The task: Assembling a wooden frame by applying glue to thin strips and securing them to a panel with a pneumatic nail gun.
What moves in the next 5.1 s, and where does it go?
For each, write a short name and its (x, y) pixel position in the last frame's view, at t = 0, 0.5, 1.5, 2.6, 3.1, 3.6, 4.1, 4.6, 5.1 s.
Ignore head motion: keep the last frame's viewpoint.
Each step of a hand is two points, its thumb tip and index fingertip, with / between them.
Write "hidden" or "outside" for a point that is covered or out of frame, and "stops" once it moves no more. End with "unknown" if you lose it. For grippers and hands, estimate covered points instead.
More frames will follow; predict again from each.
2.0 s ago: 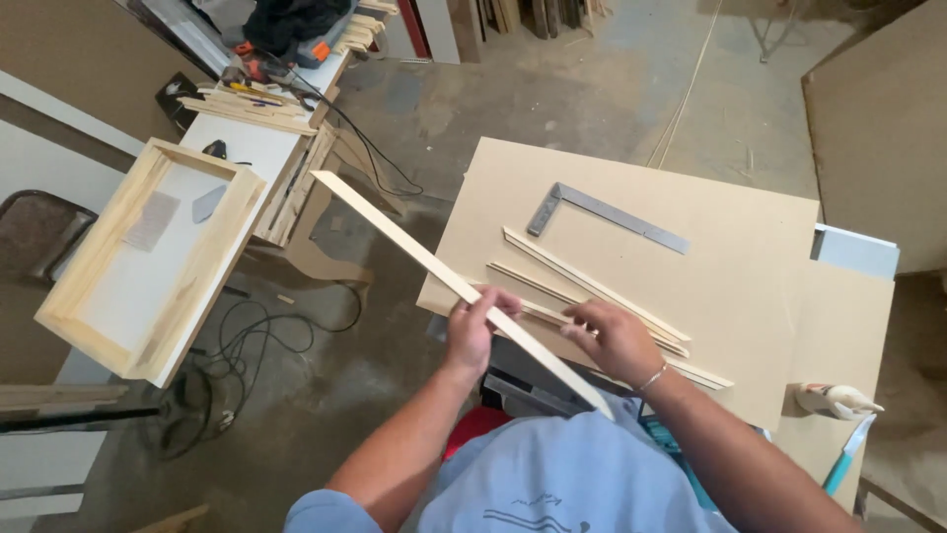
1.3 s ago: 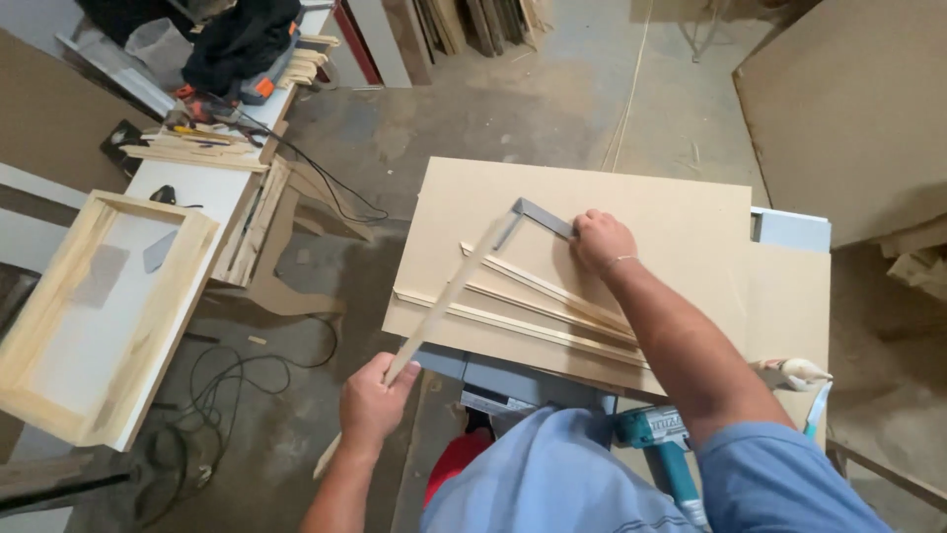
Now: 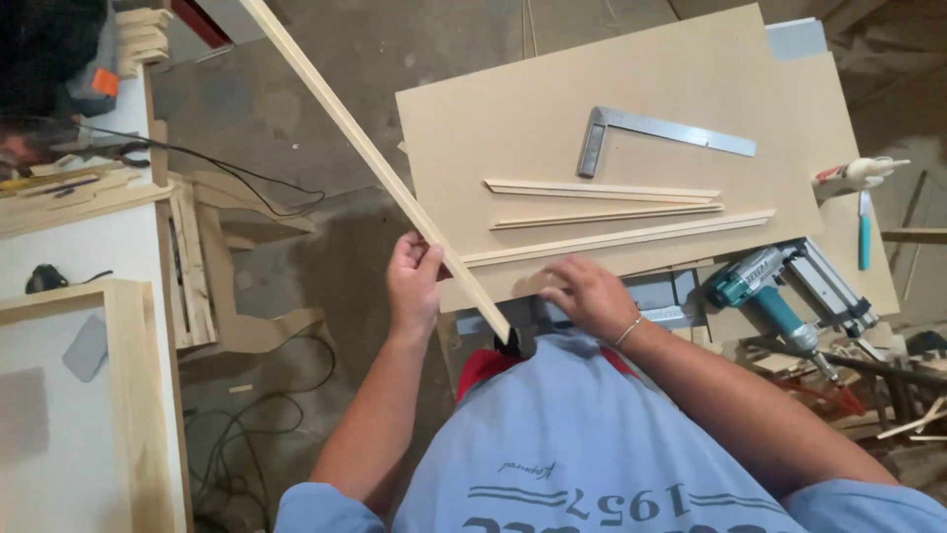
long mitered wooden strip: (377, 166) (387, 158) (575, 92) (590, 85) stops
long mitered wooden strip: (610, 241) (634, 234) (666, 227) stops
short mitered wooden strip: (607, 216) (607, 216) (647, 217) (505, 149) (525, 171) (498, 186) (456, 190) (457, 196) (462, 211)
white glue bottle: (854, 175) (854, 175) (854, 175) (854, 175) (858, 174) (862, 200) (863, 198) (865, 194) (710, 186)
left hand: (442, 247)/(435, 233) (416, 229)/(412, 217) (528, 108)/(537, 100) (624, 228)/(625, 221) (586, 208)/(592, 219) (521, 186)/(543, 204) (472, 196)/(492, 215) (483, 211)/(502, 228) (488, 222)/(496, 243)
right hand: (551, 291)/(547, 271) (629, 241)/(634, 231) (671, 216)/(671, 218) (846, 183)/(864, 182) (826, 171)/(863, 182) (854, 201)/(874, 186) unknown

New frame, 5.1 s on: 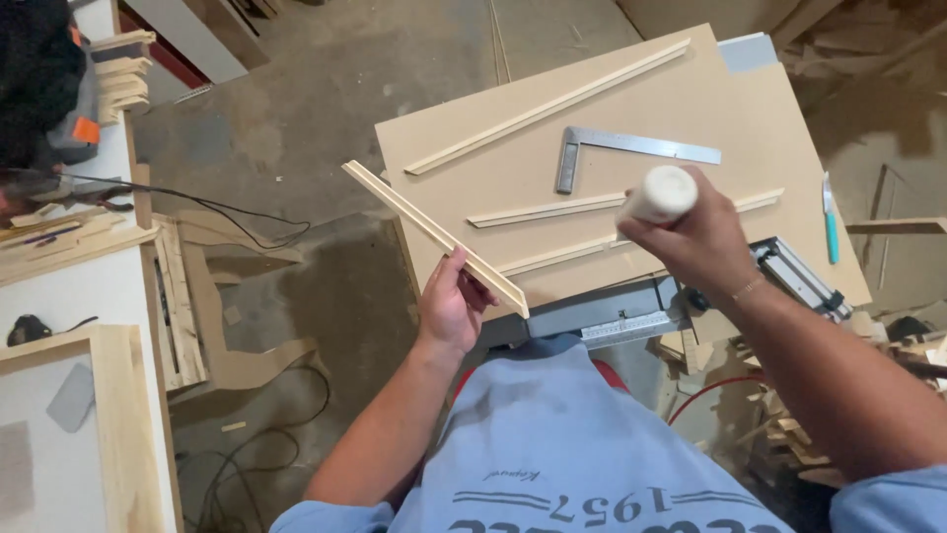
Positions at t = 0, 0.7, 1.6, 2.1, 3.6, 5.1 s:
short mitered wooden strip: (435, 237) (447, 259) (447, 259) (445, 257) (398, 228) (464, 342)
white glue bottle: (660, 200) (648, 329) (638, 349) (638, 343) (702, 276) (670, 360)
left hand: (460, 246)/(470, 266) (463, 260)/(476, 286) (468, 270)/(480, 293) (467, 269)/(479, 292) (465, 280)/(472, 280) (500, 336)/(467, 356)
right hand: (628, 220)/(658, 178) (638, 367)/(648, 289) (633, 388)/(623, 319) (632, 381)/(628, 315) (711, 306)/(694, 247) (645, 375)/(681, 312)

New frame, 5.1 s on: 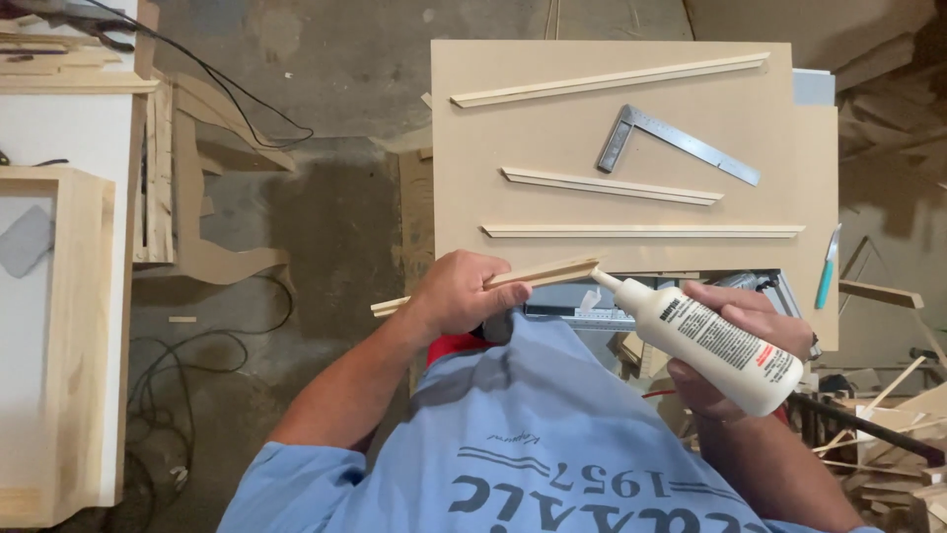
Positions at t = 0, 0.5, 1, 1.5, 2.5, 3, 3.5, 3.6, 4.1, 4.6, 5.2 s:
short mitered wooden strip: (485, 286) (488, 286) (486, 287) (491, 287) (502, 288) (504, 283) (474, 190) (466, 124) (471, 57) stops
short mitered wooden strip: (611, 185) (611, 185) (611, 185) (611, 185) (611, 185) (611, 185) (611, 185) (611, 185) (611, 185) (611, 185) (545, 223)
white glue bottle: (713, 346) (724, 342) (712, 347) (736, 335) (751, 340) (743, 340) (827, 300) (818, 302) (820, 339) (846, 302) (867, 300)
left hand: (528, 288)/(482, 301) (530, 288)/(482, 301) (529, 289)/(480, 300) (531, 292)/(490, 306) (537, 295)/(494, 307) (545, 290)/(499, 303) (518, 182)/(505, 168) (513, 122)/(498, 116) (514, 49)/(503, 41) (653, 178)/(655, 161) (638, 216)/(630, 213)
right hand: (680, 356)/(737, 304) (682, 356)/(741, 303) (675, 358)/(732, 307) (693, 343)/(763, 304) (721, 356)/(779, 303) (711, 357)/(777, 308) (818, 311)/(851, 285) (811, 312)/(850, 286) (823, 344)/(837, 323) (851, 305)/(859, 293) (859, 309)/(876, 276)

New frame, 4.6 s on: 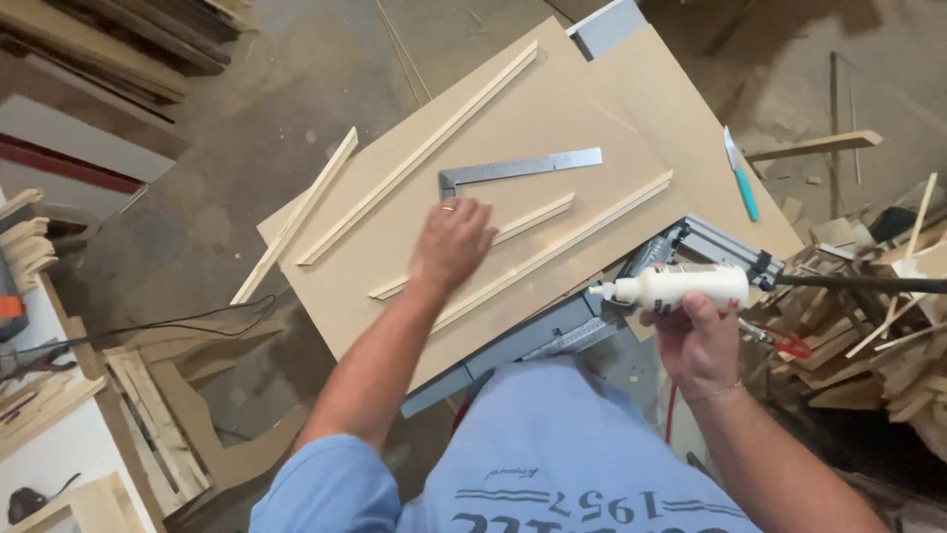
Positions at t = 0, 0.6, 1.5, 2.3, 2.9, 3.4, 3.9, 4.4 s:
short mitered wooden strip: (496, 235) (414, 338) (364, 436) (366, 423) (366, 424) (370, 425) (370, 428) (357, 420)
white glue bottle: (687, 289) (665, 313) (497, 453) (499, 443) (501, 458) (509, 458) (521, 444) (546, 353)
left hand: (491, 232)/(482, 218) (459, 311)/(461, 302) (365, 443)/(384, 438) (381, 425)/(388, 414) (375, 432)/(388, 419) (382, 432)/(391, 419) (380, 436)/(388, 430) (343, 410)/(360, 408)
right hand: (691, 291)/(695, 272) (662, 327)/(661, 284) (484, 478)/(496, 420) (483, 462)/(499, 403) (488, 477)/(502, 420) (494, 477)/(509, 420) (504, 467)/(526, 405) (553, 372)/(539, 326)

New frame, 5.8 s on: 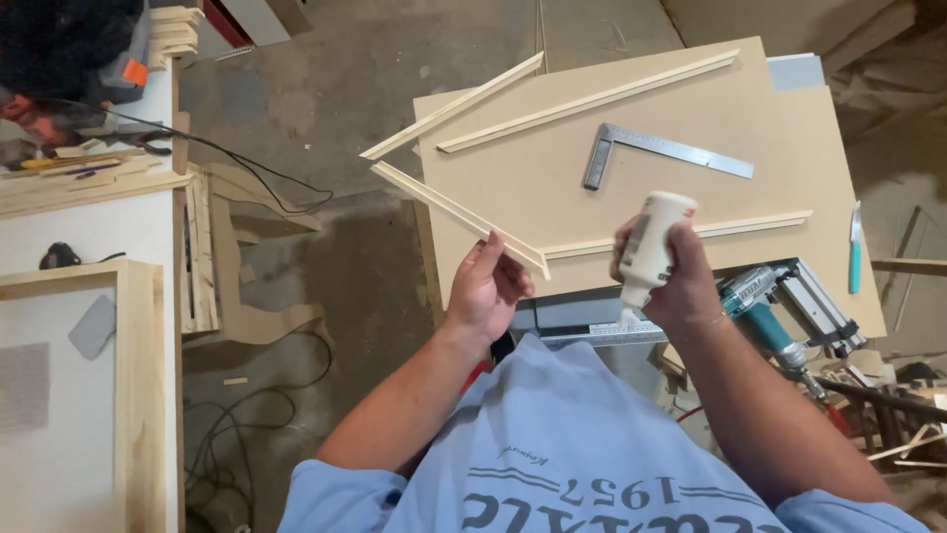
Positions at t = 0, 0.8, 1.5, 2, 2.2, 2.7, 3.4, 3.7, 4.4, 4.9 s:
short mitered wooden strip: (462, 219) (483, 241) (478, 233) (477, 231) (477, 232) (479, 234) (484, 235) (449, 213) (397, 211) (413, 212)
white glue bottle: (654, 249) (706, 309) (707, 308) (709, 305) (709, 308) (708, 305) (701, 276) (772, 230) (845, 175) (838, 172)
left hand: (498, 229)/(506, 250) (518, 261)/(537, 284) (517, 258)/(532, 276) (518, 258)/(533, 276) (518, 260)/(531, 278) (520, 260)/(533, 279) (523, 263)/(538, 280) (525, 279)/(529, 287) (531, 282)/(529, 286) (550, 274)/(543, 281)
right hand: (687, 230)/(626, 230) (706, 348)/(694, 276) (698, 345)/(685, 277) (699, 341)/(693, 273) (704, 344)/(694, 273) (705, 342)/(697, 272) (706, 310)/(692, 244) (802, 229)/(758, 201) (827, 168)/(832, 171) (796, 144)/(790, 145)

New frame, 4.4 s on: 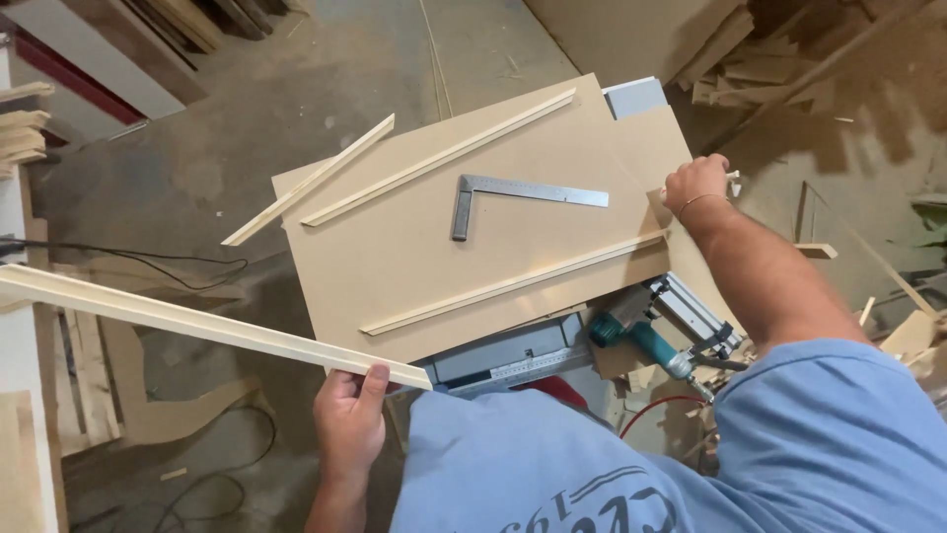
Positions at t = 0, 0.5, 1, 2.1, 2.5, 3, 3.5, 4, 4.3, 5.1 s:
short mitered wooden strip: (309, 181) (309, 181) (309, 181) (309, 181) (309, 181) (319, 176) (319, 179) (297, 198) (283, 206) (310, 234)
short mitered wooden strip: (215, 327) (241, 319) (282, 293) (405, 230) (432, 202) (528, 259) (643, 193) (590, 102) (568, 82) (566, 129)
metal try square: (513, 188) (513, 188) (504, 192) (480, 203) stops
left hand: (379, 366)/(383, 368) (401, 352)/(400, 358) (422, 343)/(416, 348) (471, 321)/(468, 323) (462, 299)/(450, 299) (297, 196)/(289, 190) (308, 188)/(306, 187) (285, 215)/(282, 211) (274, 237)/(275, 237) (311, 246)/(302, 236)
right hand: (676, 188)/(684, 188) (632, 177)/(632, 176) (532, 202)/(525, 190) (454, 306)/(460, 303) (470, 279)/(487, 274) (538, 327)/(551, 331) (644, 251)/(662, 248) (603, 151)/(614, 143) (591, 143)/(608, 135) (427, 318)/(432, 301)

